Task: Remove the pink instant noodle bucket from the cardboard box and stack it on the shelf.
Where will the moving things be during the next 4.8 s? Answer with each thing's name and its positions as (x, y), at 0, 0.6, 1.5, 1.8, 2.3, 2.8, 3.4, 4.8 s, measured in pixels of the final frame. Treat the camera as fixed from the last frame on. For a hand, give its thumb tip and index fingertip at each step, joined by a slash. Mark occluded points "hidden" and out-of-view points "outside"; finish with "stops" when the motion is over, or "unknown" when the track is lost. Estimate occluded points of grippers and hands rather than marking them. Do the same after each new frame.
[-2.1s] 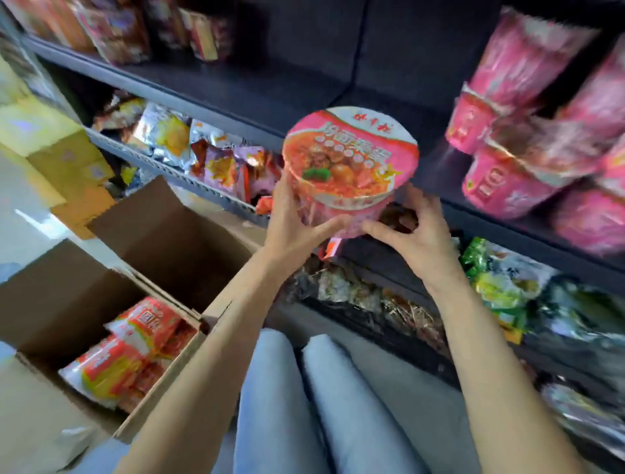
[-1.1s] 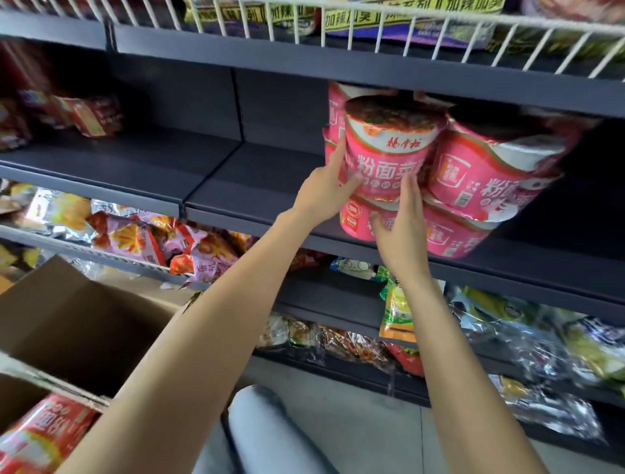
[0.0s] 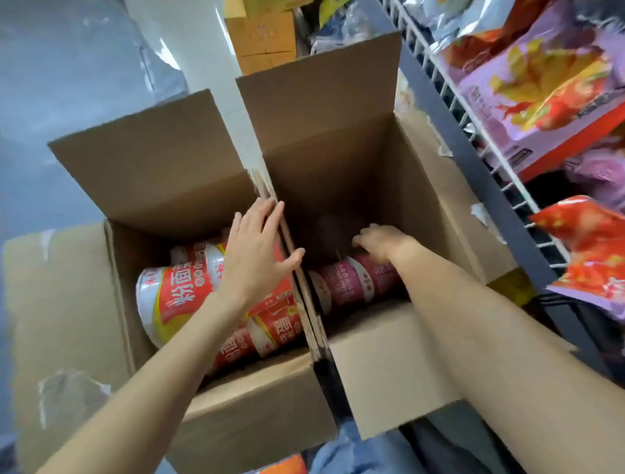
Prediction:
pink instant noodle bucket: (376, 275) (373, 267) (363, 226) (381, 202) hidden hidden hidden hidden
pink instant noodle bucket: (334, 286) (334, 286) (334, 286) (334, 286) hidden hidden hidden (341, 273)
left hand: (299, 246)/(279, 202) (292, 232)/(275, 204) (292, 236)/(288, 205) (328, 244)/(304, 207) unknown
right hand: (368, 252)/(354, 241) (365, 291)/(351, 250) (373, 253)/(348, 190) (367, 263)/(418, 164) unknown

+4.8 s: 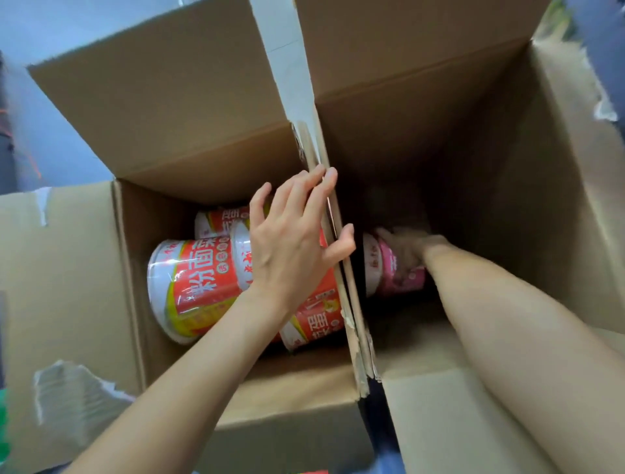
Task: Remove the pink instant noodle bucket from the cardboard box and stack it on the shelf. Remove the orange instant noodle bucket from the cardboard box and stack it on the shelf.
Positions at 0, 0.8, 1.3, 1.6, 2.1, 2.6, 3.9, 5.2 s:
orange instant noodle bucket: (246, 252) (246, 252) (246, 252) (246, 252) (246, 252) (246, 252) (209, 278) (423, 413)
orange instant noodle bucket: (195, 285) (195, 285) (195, 285) (195, 285) (195, 285) (195, 285) (221, 312) (177, 316)

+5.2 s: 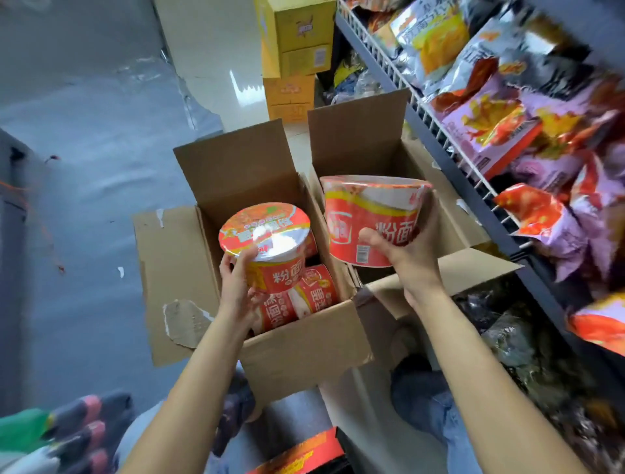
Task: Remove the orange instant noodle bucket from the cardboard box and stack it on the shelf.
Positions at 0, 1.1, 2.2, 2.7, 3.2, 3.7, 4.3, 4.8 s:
orange instant noodle bucket: (267, 244) hidden outside outside outside stops
orange instant noodle bucket: (314, 291) (314, 291) (314, 291) (314, 291) (314, 291) (307, 289) (301, 287) (325, 195)
left hand: (259, 247)/(248, 246) outside outside outside (363, 220)/(374, 204) (223, 268)/(199, 239) (221, 270)/(201, 240) (267, 298)/(294, 272)

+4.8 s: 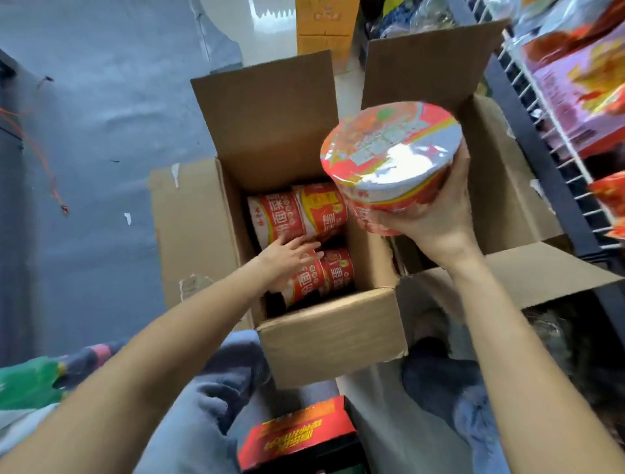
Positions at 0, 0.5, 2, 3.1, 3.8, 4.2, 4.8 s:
orange instant noodle bucket: (301, 280) (299, 286) outside outside stops
orange instant noodle bucket: (320, 208) (320, 208) (320, 208) (320, 208) (311, 209) (310, 209) (339, 133)
orange instant noodle bucket: (275, 217) (275, 217) (275, 217) (275, 217) (275, 217) (275, 217) (295, 216)
left hand: (291, 272)/(322, 246) (278, 291)/(327, 272) unknown

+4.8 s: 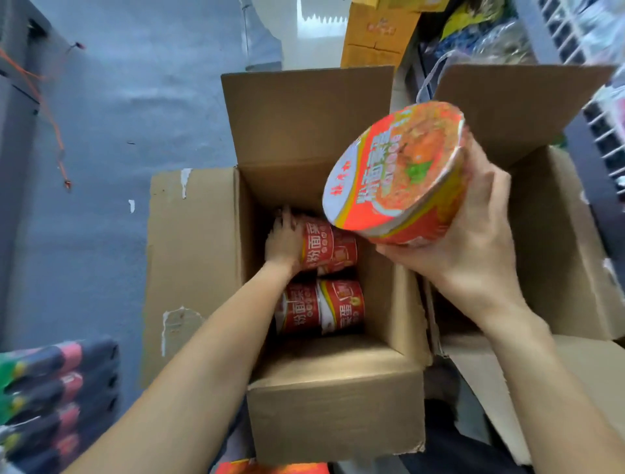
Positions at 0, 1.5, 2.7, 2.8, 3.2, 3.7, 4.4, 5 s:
orange instant noodle bucket: (400, 176) (481, 197) hidden hidden hidden hidden hidden hidden
orange instant noodle bucket: (312, 242) (334, 249) outside hidden hidden hidden hidden hidden
left hand: (308, 252)/(297, 211) (336, 244)/(305, 229) unknown
right hand: (377, 246)/(456, 141) (438, 231)/(513, 183) unknown

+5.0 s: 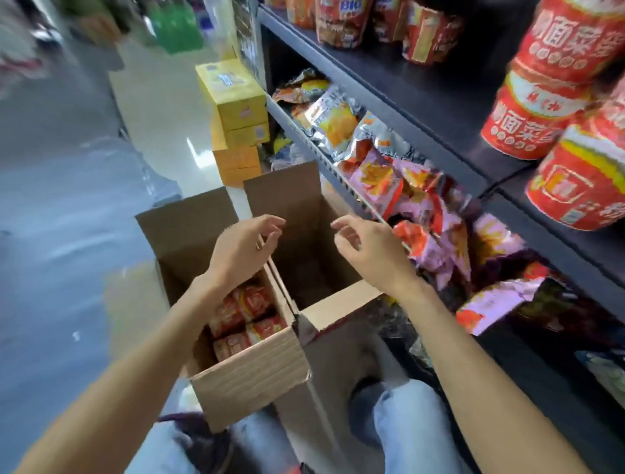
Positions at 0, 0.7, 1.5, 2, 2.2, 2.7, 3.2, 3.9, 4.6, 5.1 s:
orange instant noodle bucket: (254, 300) (238, 296) (244, 298) (246, 299) (244, 298) (225, 268) (424, 126) (454, 60) hidden hidden
left hand: (278, 234)/(284, 221) (176, 296)/(160, 280) (175, 293)/(161, 277) (174, 294)/(161, 278) (174, 294)/(161, 279) (179, 278)/(174, 273) (398, 163)/(371, 121) (437, 88)/(425, 67) (181, 279)/(164, 261) (179, 288)/(158, 271)
right hand: (339, 234)/(332, 223) (235, 298)/(233, 284) (249, 305)/(240, 284) (253, 315)/(238, 286) (249, 310)/(237, 284) (216, 294)/(257, 244) (395, 171)/(459, 127) (438, 120)/(463, 82) (231, 284)/(226, 279) (200, 316)/(220, 292)

